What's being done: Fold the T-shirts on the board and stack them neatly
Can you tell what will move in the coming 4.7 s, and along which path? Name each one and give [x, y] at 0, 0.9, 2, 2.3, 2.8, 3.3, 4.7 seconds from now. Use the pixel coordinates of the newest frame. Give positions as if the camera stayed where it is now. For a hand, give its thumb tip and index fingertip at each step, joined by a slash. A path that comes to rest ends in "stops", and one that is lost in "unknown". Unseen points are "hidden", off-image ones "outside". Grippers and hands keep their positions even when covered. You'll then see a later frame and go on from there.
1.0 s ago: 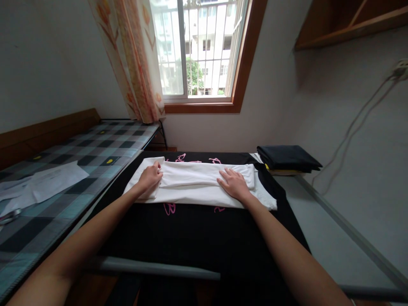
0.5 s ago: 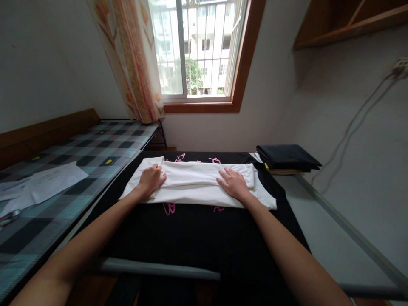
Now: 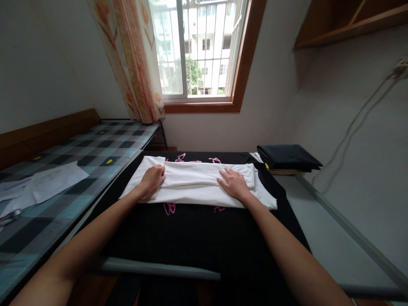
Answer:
left hand: [162, 175]/[163, 176] [163, 176]/[164, 174] [156, 199]/[151, 199] [153, 202]/[148, 203] [168, 174]/[164, 171] [163, 177]/[163, 175] [179, 175]/[175, 166]

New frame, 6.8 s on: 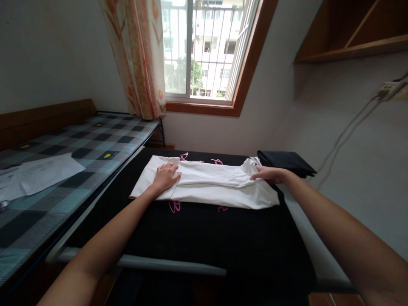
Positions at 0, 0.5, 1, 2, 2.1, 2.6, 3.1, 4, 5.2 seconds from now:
white T-shirt: [203, 183] [186, 180] [185, 180] [187, 180] [187, 181] [185, 179] [182, 179] stops
left hand: [180, 173]/[179, 169] [180, 173]/[178, 169] [179, 176]/[178, 172] [185, 177]/[186, 179] [185, 177]/[185, 179] [187, 181]/[190, 178] [195, 198]/[201, 193] [188, 181]/[189, 170] [191, 179]/[187, 165]
right hand: [246, 174]/[246, 167] [206, 165]/[206, 162] [199, 171]/[203, 162] [203, 174]/[204, 171] [203, 174]/[204, 170] [198, 167]/[199, 165] [198, 160]/[201, 160] [197, 160]/[198, 160] [194, 163]/[196, 161]

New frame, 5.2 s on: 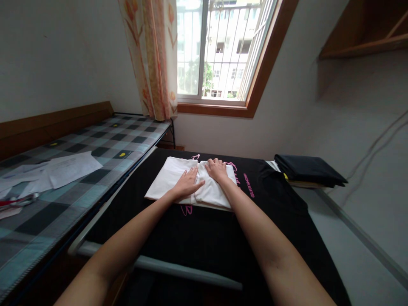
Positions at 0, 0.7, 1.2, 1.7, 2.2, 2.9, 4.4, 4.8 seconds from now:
white T-shirt: [193, 182] [192, 181] [194, 182] [196, 181] [230, 183] [226, 178] [208, 182] [207, 181]
left hand: [203, 182]/[199, 167] [208, 183]/[208, 174] [214, 193]/[212, 178] [201, 182]/[197, 171] [205, 187]/[206, 178] [199, 166]/[204, 167] [200, 180]/[197, 170] [195, 174]/[191, 174]
right hand: [206, 165]/[208, 164] [205, 164]/[206, 163] [227, 170]/[234, 175] [227, 176]/[228, 169] [261, 182]/[266, 179] [235, 159]/[235, 148] [222, 179]/[218, 173] [232, 173]/[227, 172]

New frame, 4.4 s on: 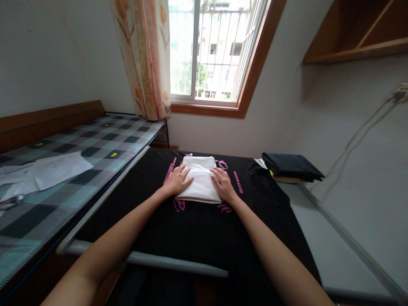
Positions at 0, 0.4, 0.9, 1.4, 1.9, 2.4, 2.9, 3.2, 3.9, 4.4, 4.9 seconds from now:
white T-shirt: [199, 179] [199, 179] [199, 178] [198, 168] [206, 166] stops
left hand: [192, 178]/[189, 168] [186, 172]/[183, 172] [189, 166]/[186, 165] [196, 154]/[199, 150] [210, 179]/[218, 177] [185, 178]/[190, 172] [184, 176]/[187, 172] [183, 177]/[189, 172] [183, 175]/[188, 173] [183, 176]/[187, 174] [198, 187]/[203, 175]
right hand: [212, 177]/[209, 171] [222, 171]/[217, 170] [221, 172]/[217, 170] [221, 171]/[219, 168] [235, 170]/[232, 166] [222, 183]/[222, 169] [224, 177]/[229, 182] [223, 176]/[227, 179] [227, 178]/[229, 173] [227, 180]/[227, 181] [209, 186]/[209, 173]

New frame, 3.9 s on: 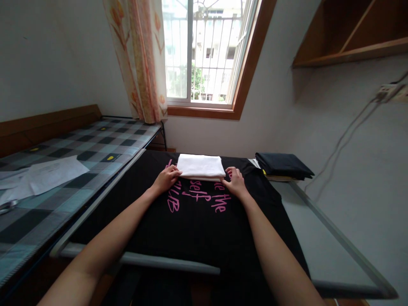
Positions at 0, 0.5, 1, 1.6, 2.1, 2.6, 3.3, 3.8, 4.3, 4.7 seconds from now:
white T-shirt: [200, 167] [200, 167] [200, 167] [198, 167] [199, 164] [200, 167] [267, 187] [318, 113] [282, 160] [283, 160]
left hand: [178, 176]/[182, 175] [178, 177]/[182, 175] [193, 187]/[197, 176] [172, 171]/[174, 169] [183, 177]/[187, 168] [181, 172]/[185, 168] [179, 176]/[181, 175] [177, 176]/[181, 169] [178, 177]/[181, 174] [178, 177]/[181, 175]
right hand: [221, 178]/[223, 173] [221, 180]/[221, 181] [204, 186]/[204, 174] [200, 181]/[195, 172] [196, 172]/[192, 169] [196, 175]/[191, 166] [262, 172]/[258, 170] [316, 130]/[304, 121] [291, 171]/[280, 164] [289, 172]/[283, 164]

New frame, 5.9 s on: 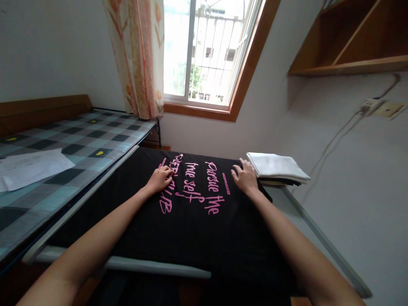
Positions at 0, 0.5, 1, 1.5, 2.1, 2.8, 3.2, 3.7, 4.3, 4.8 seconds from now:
black T-shirt with pink lettering: [191, 198] [191, 198] [191, 197] [190, 197] [191, 188] [193, 178] [193, 173] [194, 167] [194, 169] [192, 175]
left hand: [172, 176]/[175, 175] [164, 172]/[158, 165] [163, 174]/[157, 165] [152, 186]/[143, 173] [156, 175]/[147, 164] unknown
right hand: [232, 170]/[233, 165] [217, 178]/[221, 173] [217, 187]/[224, 177] unknown

